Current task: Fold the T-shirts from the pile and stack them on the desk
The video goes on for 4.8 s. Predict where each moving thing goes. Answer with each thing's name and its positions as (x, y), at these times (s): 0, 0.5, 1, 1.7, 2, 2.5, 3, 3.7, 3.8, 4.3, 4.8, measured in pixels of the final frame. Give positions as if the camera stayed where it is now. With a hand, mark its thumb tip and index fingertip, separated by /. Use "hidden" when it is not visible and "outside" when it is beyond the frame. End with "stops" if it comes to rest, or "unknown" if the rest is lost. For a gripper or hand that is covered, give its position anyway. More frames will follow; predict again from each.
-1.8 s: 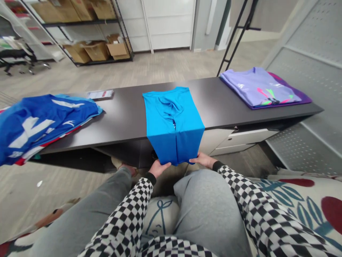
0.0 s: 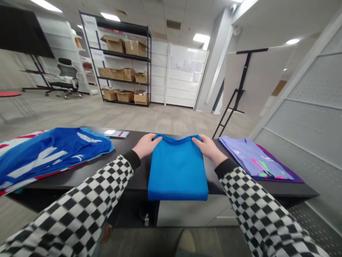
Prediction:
bright blue T-shirt with chest logos: (177, 168) (177, 172) (176, 169) (176, 168) (177, 175) (182, 222) (179, 176) (182, 174) (183, 173) (186, 173) (200, 156)
left hand: (164, 138)/(160, 145) (161, 141)/(156, 145) (158, 159)/(160, 151) (152, 192)/(160, 188) (144, 197)/(155, 192) (159, 147)/(158, 150) (163, 144)/(160, 149) (150, 143)/(152, 143) (148, 144)/(150, 143) (152, 147)/(152, 144) (152, 147)/(152, 143)
right hand: (191, 139)/(192, 143) (186, 142)/(189, 146) (196, 149)/(195, 142) (203, 194)/(192, 185) (211, 204)/(204, 201) (217, 154)/(215, 161) (194, 148)/(195, 153) (177, 146)/(179, 144) (175, 147)/(178, 146) (179, 143)/(185, 146) (211, 146)/(215, 152)

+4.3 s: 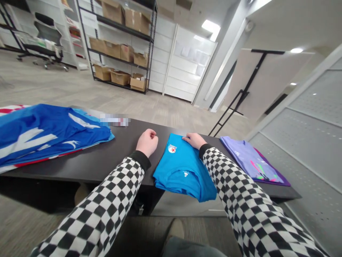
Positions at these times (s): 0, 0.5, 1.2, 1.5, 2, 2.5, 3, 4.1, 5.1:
bright blue T-shirt with chest logos: (184, 167) (200, 152) (204, 159) (199, 160) (194, 164) (193, 160) (192, 160) hidden (255, 158)
left hand: (155, 139)/(155, 136) (155, 139)/(155, 135) (155, 139)/(156, 136) (155, 139)/(157, 136) (156, 139)/(157, 138) (192, 182)/(193, 178) (191, 195)/(196, 193) unknown
right hand: (182, 138)/(187, 141) (215, 144)/(217, 150) (225, 180)/(233, 187) (206, 188)/(210, 195) (176, 214)/(180, 218) (196, 198)/(194, 199) (224, 182)/(209, 190) outside (291, 162)/(293, 168)

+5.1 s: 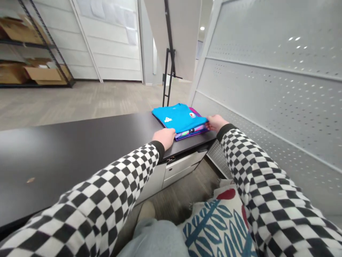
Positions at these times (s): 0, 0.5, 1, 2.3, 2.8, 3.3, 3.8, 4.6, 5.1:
bright blue T-shirt with chest logos: (179, 119) (180, 120) (171, 126) stops
left hand: (175, 130)/(173, 133) (179, 138)/(175, 138) unknown
right hand: (208, 109)/(207, 114) (208, 127)/(209, 129) (93, 189)/(97, 191) outside outside outside outside outside outside

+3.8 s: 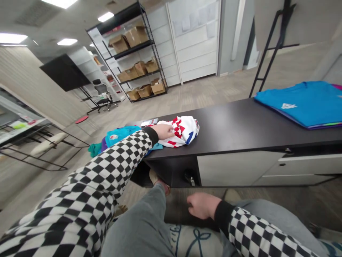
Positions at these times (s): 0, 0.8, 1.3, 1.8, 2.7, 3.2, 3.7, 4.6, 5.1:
red and white checkered jersey: (179, 131) (176, 131) (176, 131) (176, 131) (179, 183) (179, 186) (176, 187) (177, 198) (176, 182)
light aqua T-shirt: (154, 146) (128, 134) (130, 136) stops
left hand: (174, 133)/(173, 132) (127, 126)/(125, 119) unknown

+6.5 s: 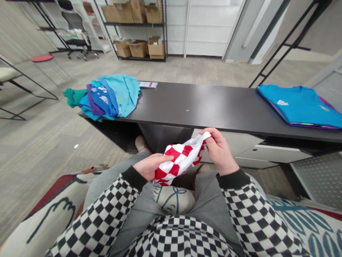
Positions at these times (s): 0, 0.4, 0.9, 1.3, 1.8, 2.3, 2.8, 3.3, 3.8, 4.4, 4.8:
red and white checkered jersey: (179, 158) (172, 168) (168, 156) (187, 166) (198, 169) (188, 155) (185, 153) (181, 155) (182, 149) (198, 127) (201, 127)
left hand: (175, 158)/(178, 160) (176, 158)/(177, 152) (176, 156)/(178, 154) (181, 175)/(185, 156) (167, 184)/(169, 183) (151, 152)/(150, 151) (149, 156)/(145, 157) (137, 135)/(135, 134) (134, 132)/(134, 133) (155, 108)/(154, 107) (184, 99)/(182, 96)
right hand: (203, 133)/(200, 135) (184, 147)/(183, 137) (178, 153)/(173, 153) (189, 151)/(188, 165) (225, 137)/(219, 147) (225, 119)/(216, 126) (231, 117)/(221, 126) (220, 133)/(219, 135) (230, 127)/(227, 126) (269, 108)/(263, 100) (218, 104)/(229, 95)

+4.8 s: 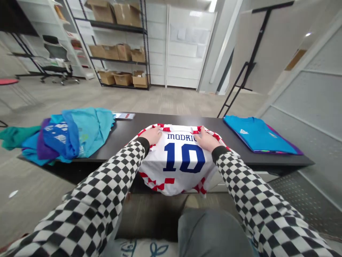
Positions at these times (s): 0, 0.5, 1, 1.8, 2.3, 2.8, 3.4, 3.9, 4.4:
red and white checkered jersey: (181, 157) (182, 150) (182, 151) (182, 151) (180, 151) (180, 151) (180, 152) (176, 152) (176, 153)
left hand: (161, 131)/(160, 126) (157, 126)/(153, 115) (174, 121)/(171, 120) (176, 126)/(170, 119) (167, 126)/(166, 123) (134, 127)/(129, 125) (133, 130)/(131, 125) (164, 126)/(159, 120) unknown
right hand: (194, 134)/(203, 126) (200, 127)/(204, 123) (197, 125)/(200, 124) (188, 126)/(191, 121) (188, 125)/(190, 120) (188, 125)/(190, 121) (188, 125)/(190, 121) (188, 124)/(190, 120) (215, 125)/(215, 122)

